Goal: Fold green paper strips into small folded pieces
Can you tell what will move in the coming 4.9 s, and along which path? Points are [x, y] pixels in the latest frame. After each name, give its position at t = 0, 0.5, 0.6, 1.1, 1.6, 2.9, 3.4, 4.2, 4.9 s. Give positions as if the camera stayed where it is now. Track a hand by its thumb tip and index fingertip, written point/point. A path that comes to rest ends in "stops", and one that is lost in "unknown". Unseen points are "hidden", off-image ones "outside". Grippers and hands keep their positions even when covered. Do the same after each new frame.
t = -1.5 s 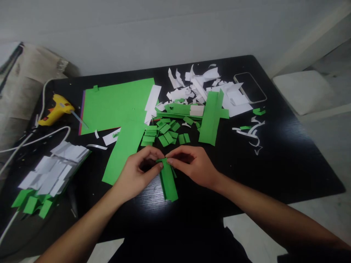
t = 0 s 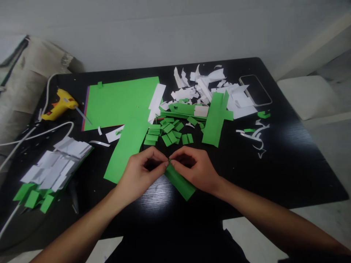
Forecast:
creased green paper strip: [177, 180] [169, 173] [166, 173] [163, 176] [168, 180] [165, 164] [170, 159] [176, 155] [171, 160]
left hand: [168, 163]/[167, 164] [166, 158]/[164, 156] [165, 157]/[164, 155] [165, 162]/[164, 161] [162, 165]/[168, 163] [166, 162]/[163, 162] [164, 158]/[159, 158] [162, 156]/[163, 155] [162, 157]/[161, 156]
right hand: [170, 163]/[169, 161] [173, 163]/[166, 155] [172, 164]/[165, 154] [169, 169]/[168, 157] [170, 168]/[169, 158] [170, 158]/[172, 153] [167, 179]/[167, 153] [170, 176]/[166, 153] [172, 172]/[167, 152]

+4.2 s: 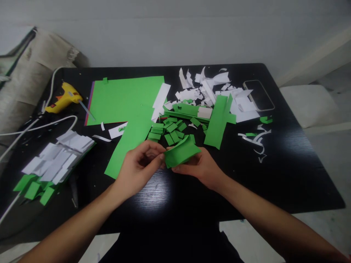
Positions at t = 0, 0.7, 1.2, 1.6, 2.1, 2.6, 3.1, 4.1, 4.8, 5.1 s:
creased green paper strip: [179, 154] [173, 159] [180, 185] [182, 188] [184, 182] [182, 182] [181, 186] [182, 189] [167, 174] [172, 179]
left hand: [165, 155]/[166, 154] [164, 156]/[164, 154] [168, 168]/[170, 159] [168, 170]/[170, 166] [171, 165]/[172, 165] [171, 164]/[171, 165] [169, 166]/[169, 168] [168, 172]/[169, 176] [168, 164]/[167, 166] [167, 163]/[165, 163]
right hand: [172, 174]/[169, 151] [174, 171]/[169, 151] [169, 168]/[170, 163] [172, 172]/[174, 166] [175, 159]/[177, 162] [174, 160]/[177, 162] [169, 171]/[172, 164] [171, 170]/[173, 169] [171, 170]/[170, 161] [172, 167]/[168, 158]

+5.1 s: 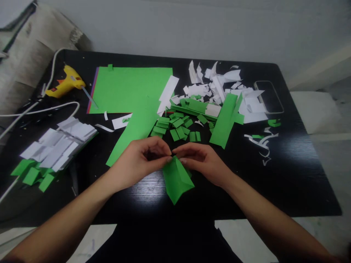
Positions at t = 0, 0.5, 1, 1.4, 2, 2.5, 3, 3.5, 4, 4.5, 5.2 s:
creased green paper strip: [177, 175] [176, 181] [179, 179] [175, 178] [176, 178] [171, 178] [175, 177] [186, 170] [191, 167] [184, 177] [172, 172]
right hand: [178, 162]/[173, 153] [178, 158]/[176, 156] [178, 155]/[178, 156] [179, 157]/[178, 156] [179, 158]/[178, 156] [178, 159]/[179, 159] [180, 157]/[179, 157] [180, 152]/[178, 156] stops

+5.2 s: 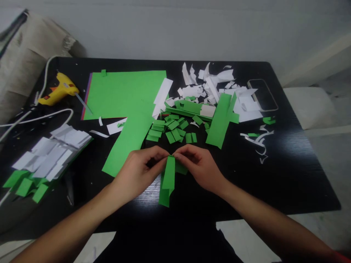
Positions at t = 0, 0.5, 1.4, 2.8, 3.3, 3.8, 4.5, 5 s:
creased green paper strip: [169, 175] [171, 177] [179, 183] [179, 173] [176, 169] [173, 167] [175, 170] [172, 163]
left hand: [169, 160]/[172, 161] [170, 160]/[170, 163] [169, 167]/[171, 171] [154, 169]/[174, 161] [162, 164]/[169, 164] [162, 167]/[165, 167] [167, 158]/[172, 159] [157, 152]/[166, 150]
right hand: [173, 156]/[173, 158] [173, 156]/[172, 158] [174, 174]/[171, 170] [173, 169]/[177, 162] [174, 169]/[181, 164] [173, 169]/[176, 164] [178, 158]/[179, 158] [173, 158]/[176, 156]

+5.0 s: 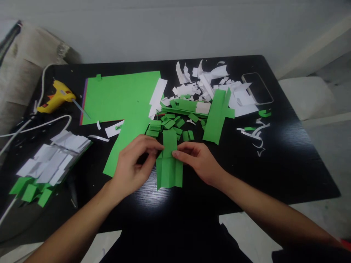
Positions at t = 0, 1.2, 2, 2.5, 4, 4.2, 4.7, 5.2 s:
creased green paper strip: [169, 161] [170, 161] [169, 168] [168, 166] [171, 147] stops
left hand: [154, 151]/[163, 149] [169, 154]/[158, 164] [170, 159]/[161, 167] [168, 158]/[162, 166] [167, 154]/[160, 165] stops
right hand: [170, 156]/[173, 154] [167, 162]/[172, 158] [167, 172]/[171, 155] [167, 168]/[171, 158] [171, 158]/[170, 153] [170, 160]/[171, 154] [170, 163]/[173, 160] [173, 157]/[175, 156]

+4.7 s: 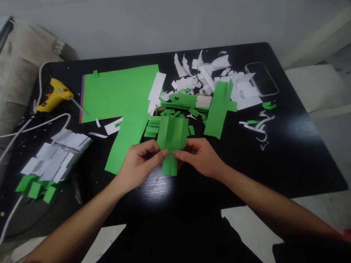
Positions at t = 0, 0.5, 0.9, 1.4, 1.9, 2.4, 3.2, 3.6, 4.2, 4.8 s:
creased green paper strip: [172, 143] [170, 141] [168, 138] [172, 141] [171, 141] [171, 139] [170, 151] [171, 149] [171, 152] [168, 160]
left hand: [168, 151]/[161, 162] [166, 150]/[159, 159] [163, 148]/[156, 157] [164, 146]/[161, 153] [162, 144]/[160, 152] [166, 144]/[161, 152] [167, 149]/[164, 142] [170, 148]/[165, 148] [170, 148]/[165, 151] [175, 152]/[173, 152]
right hand: [170, 158]/[173, 156] [173, 153]/[175, 152] [177, 141]/[179, 145] [169, 154]/[171, 150] [169, 155]/[171, 152] [170, 152]/[171, 149] [172, 150]/[178, 138] [173, 146]/[177, 139] [171, 150]/[175, 145] [167, 164]/[172, 149]

